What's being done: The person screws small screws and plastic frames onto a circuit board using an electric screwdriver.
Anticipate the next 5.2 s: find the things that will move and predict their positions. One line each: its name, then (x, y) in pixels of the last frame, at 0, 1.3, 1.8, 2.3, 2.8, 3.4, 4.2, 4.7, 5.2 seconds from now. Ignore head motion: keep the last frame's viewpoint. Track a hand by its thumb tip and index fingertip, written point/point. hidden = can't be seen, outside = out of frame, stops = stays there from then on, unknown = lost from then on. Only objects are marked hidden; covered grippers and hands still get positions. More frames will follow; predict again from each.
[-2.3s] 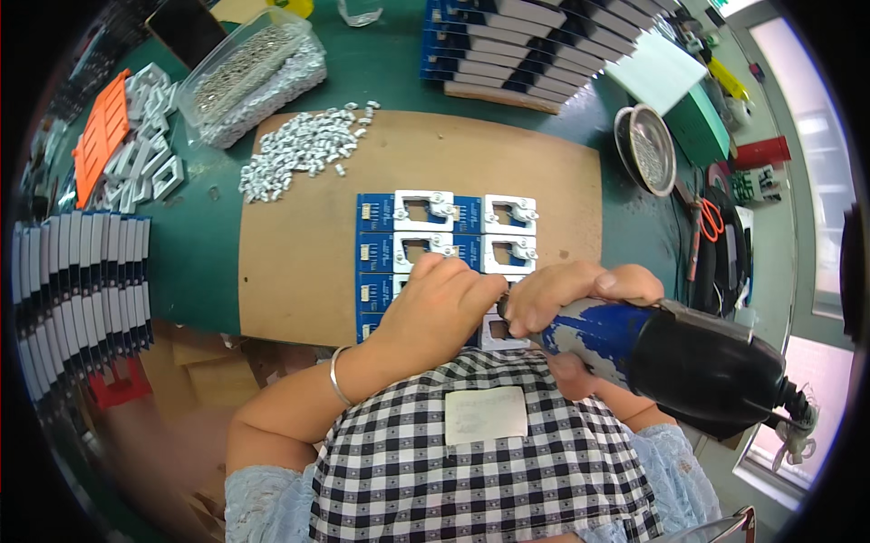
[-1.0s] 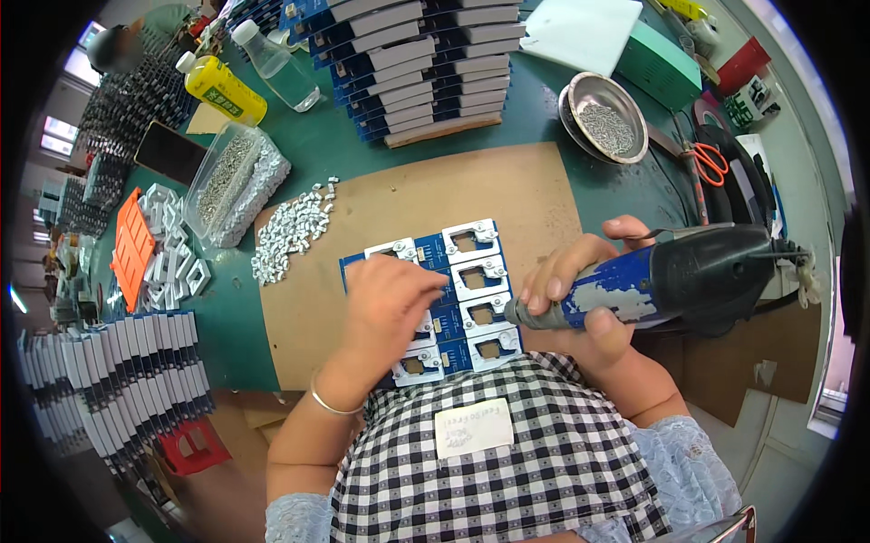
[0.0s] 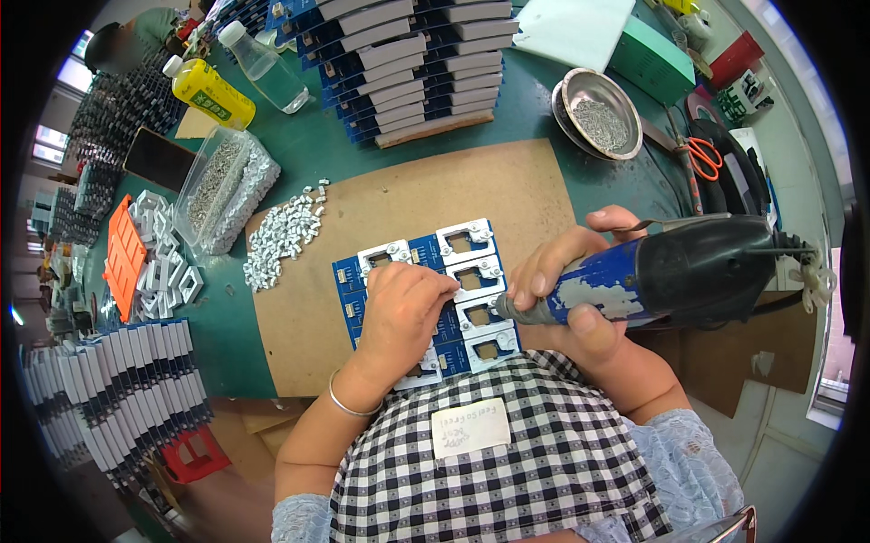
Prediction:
blue and black electric screwdriver: (646, 278) (566, 285) (575, 228) (652, 263) (679, 308) (649, 339) (628, 357) (648, 395) (609, 401)
left hand: (447, 297)/(450, 288) (453, 299)/(457, 287) (404, 250)/(406, 237) (322, 173)/(320, 171) (438, 331)/(441, 321) (469, 365)/(473, 358) (461, 364)/(471, 357) (464, 365)/(472, 357) (467, 365)/(463, 362)
right hand: (562, 326)/(589, 202) (443, 322)/(425, 233) (504, 292)/(507, 173) (604, 300)/(606, 185) (640, 339)/(638, 217) (596, 375)/(599, 256) (560, 397)/(579, 284) (592, 441)/(614, 299) (520, 432)/(537, 341)

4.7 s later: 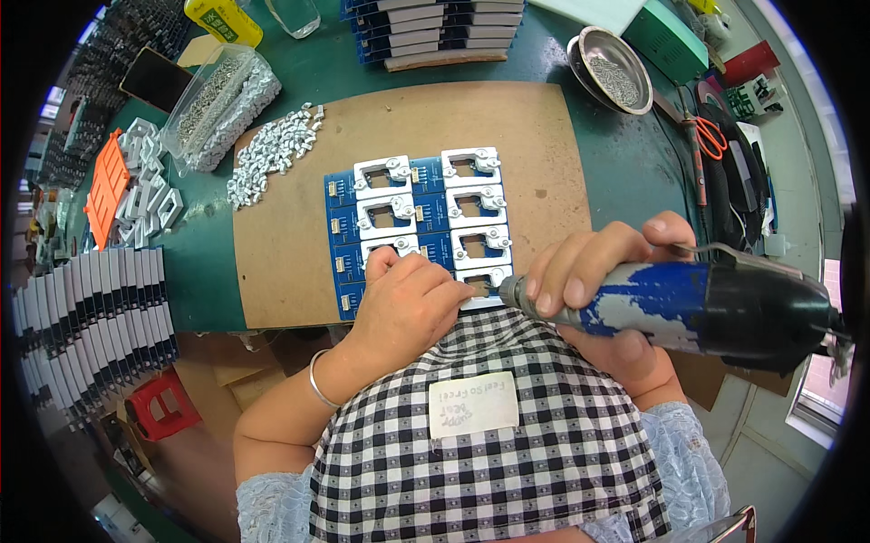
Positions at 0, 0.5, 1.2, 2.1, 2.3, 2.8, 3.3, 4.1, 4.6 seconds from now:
blue and black electric screwdriver: (687, 304) (643, 312) (630, 322) (602, 293) (645, 255) (682, 272) (689, 280) (701, 288) (684, 311)
left hand: (454, 303)/(464, 293) (458, 302)/(455, 296) (461, 304)/(454, 298) (466, 303)/(464, 294) (419, 244)/(418, 237) (324, 127)/(321, 122) (456, 273)/(471, 265) (475, 289)/(493, 281) (483, 284)/(501, 269)
right hand: (625, 361)/(643, 200) (527, 362)/(566, 226) (546, 390)/(561, 239) (511, 358)/(529, 235) (599, 309)/(596, 185) (636, 304)/(639, 194) (648, 313)/(654, 208) (642, 321)/(663, 212) (573, 342)/(629, 222)

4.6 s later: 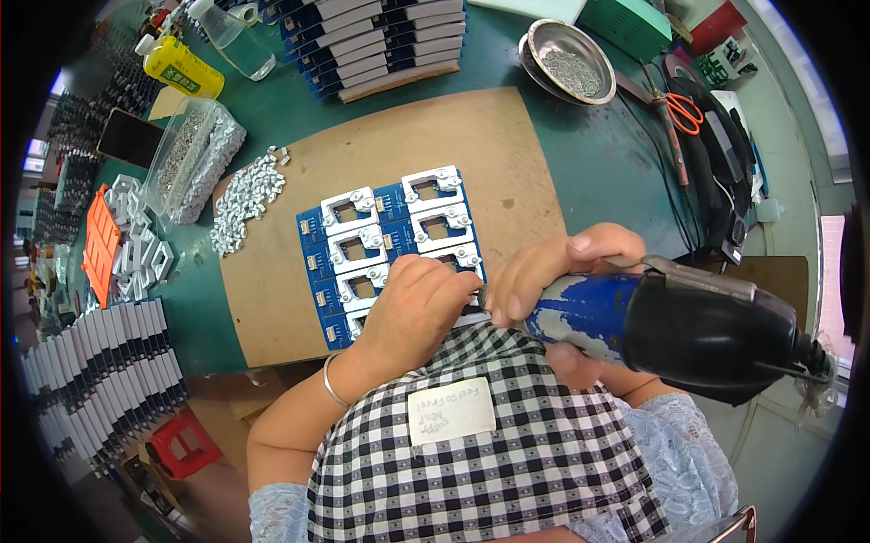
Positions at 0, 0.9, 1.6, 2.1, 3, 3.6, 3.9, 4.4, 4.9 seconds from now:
blue and black electric screwdriver: (646, 323) (600, 253) (668, 253) (677, 279) (673, 276) (666, 338) (652, 350) (616, 381) (688, 241)
left hand: (460, 301)/(475, 285) (469, 297)/(482, 273) (291, 164)/(287, 160) (464, 306)/(475, 297) (470, 310)/(479, 305) (474, 311)/(471, 304) (474, 310)/(473, 304) (478, 311)/(473, 308) (389, 325)/(370, 293)
right hand: (532, 363)/(573, 238) (528, 332)/(536, 196) (644, 291)/(628, 180) (644, 309)/(635, 199) (635, 315)/(628, 202) (550, 381)/(604, 258) (524, 377)/(579, 275) (495, 388)/(530, 300) (657, 261)/(660, 161)

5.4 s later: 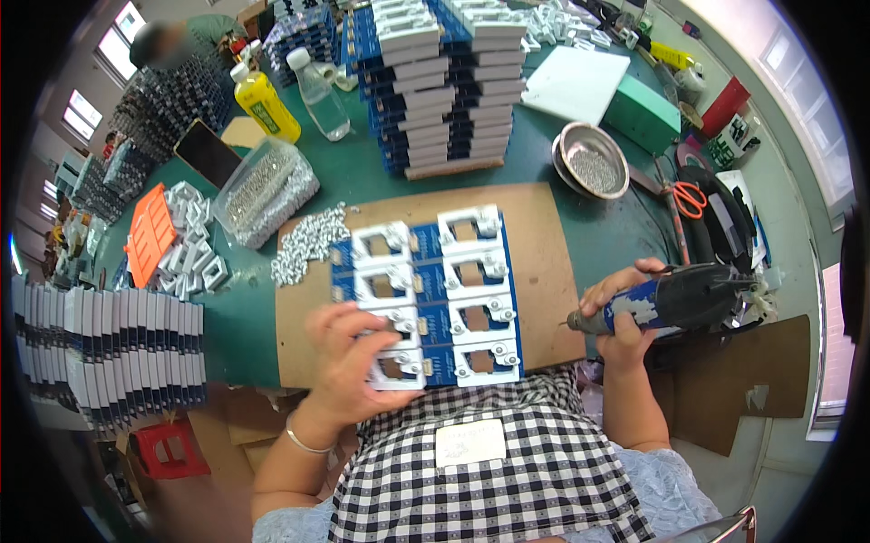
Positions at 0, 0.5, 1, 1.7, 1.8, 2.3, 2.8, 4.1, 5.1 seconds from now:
blue and black electric screwdriver: (657, 303) (667, 317) (670, 301) (660, 285) (667, 290) (658, 286) (663, 292) (635, 322) (647, 329)
blue circuit board with white frames: (426, 300) outside (393, 4) (375, 28) (375, 28) (375, 28) (375, 28) (375, 28) hidden
blue circuit board with white frames: hidden hidden hidden (71, 348) (74, 332) (125, 292) (440, 319) stops
pile of small white plastic clips: (310, 242) (310, 242) (310, 242) (310, 242) (310, 242) (310, 242) (310, 242) (327, 243) (326, 262)
left hand: (410, 382)/(389, 339) (423, 14)/outside (405, 38)/outside (78, 371)/(71, 371) (76, 374)/(70, 374) (141, 375)/(127, 368) (431, 383)/(427, 371) (317, 254)/(306, 228) (310, 272)/(310, 263)
right hand: (610, 313)/(641, 257) (627, 327)/(652, 267) (636, 314)/(659, 251) (627, 296)/(650, 235) (632, 297)/(653, 239) (617, 300)/(639, 238) (629, 300)/(651, 243) (571, 320)/(611, 271) (599, 337)/(633, 270)

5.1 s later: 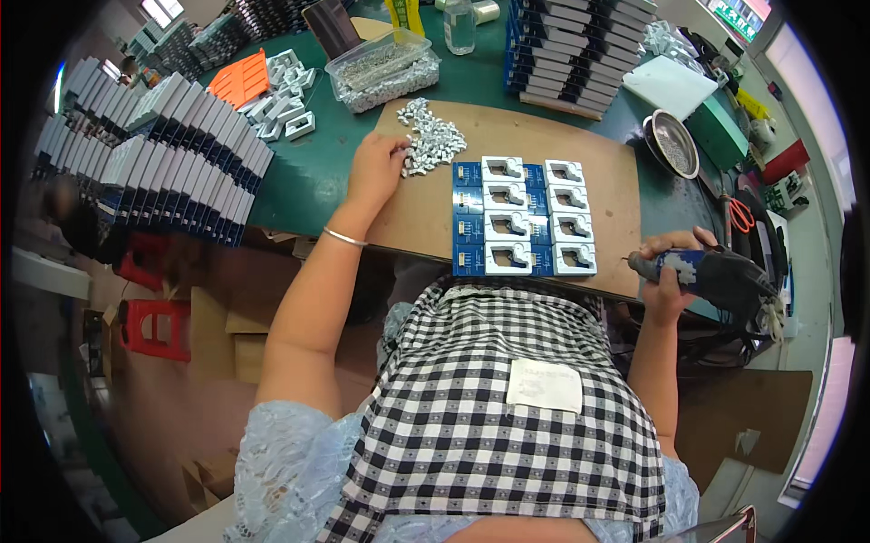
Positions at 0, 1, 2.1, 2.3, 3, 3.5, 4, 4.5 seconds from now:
blue and black electric screwdriver: (700, 273) (715, 276) (722, 269) (726, 272) (679, 226) (653, 230) (630, 222) (637, 217)
small white plastic clip: hidden hidden (450, 200) (461, 221) (492, 255) stops
left hand: (402, 152)/(405, 144) (409, 167)/(407, 163) (432, 217)/(448, 207) (444, 239)/(456, 231) (476, 281)/(479, 269) (473, 282)/(478, 275) (477, 288)/(488, 280) (474, 282)/(483, 273)
right hand: (662, 264)/(695, 223) (698, 278)/(719, 238) (720, 268)/(728, 232) (725, 268)/(730, 237) (681, 261)/(670, 184) (619, 268)/(620, 196) (589, 291)/(597, 187) (597, 276)/(605, 183)

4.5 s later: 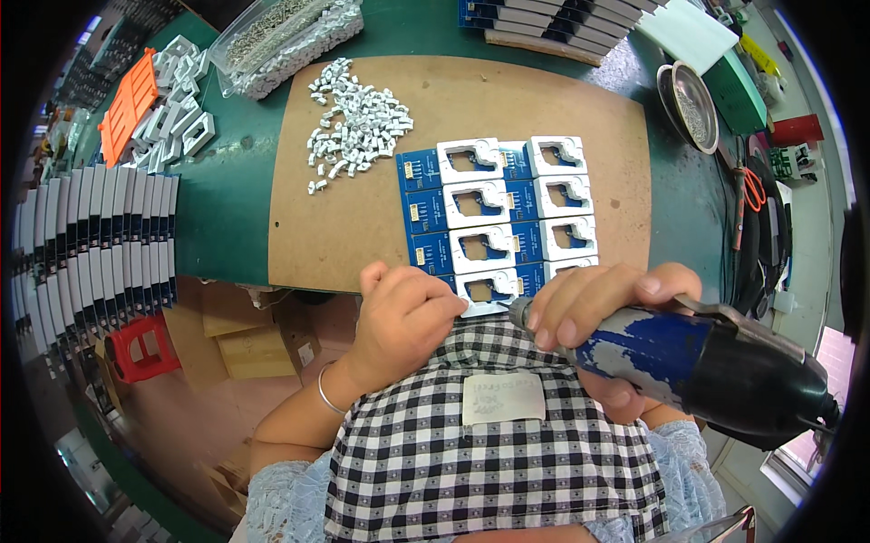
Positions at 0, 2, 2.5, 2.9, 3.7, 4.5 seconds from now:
blue and black electric screwdriver: (687, 364) (644, 393) (616, 400) (618, 367) (674, 282) (669, 342)
right hand: (610, 431)/(652, 281) (552, 443)/(607, 306) (516, 431)/(591, 307) (516, 401)/(570, 276) (692, 354)/(684, 179) (575, 385)/(647, 264)

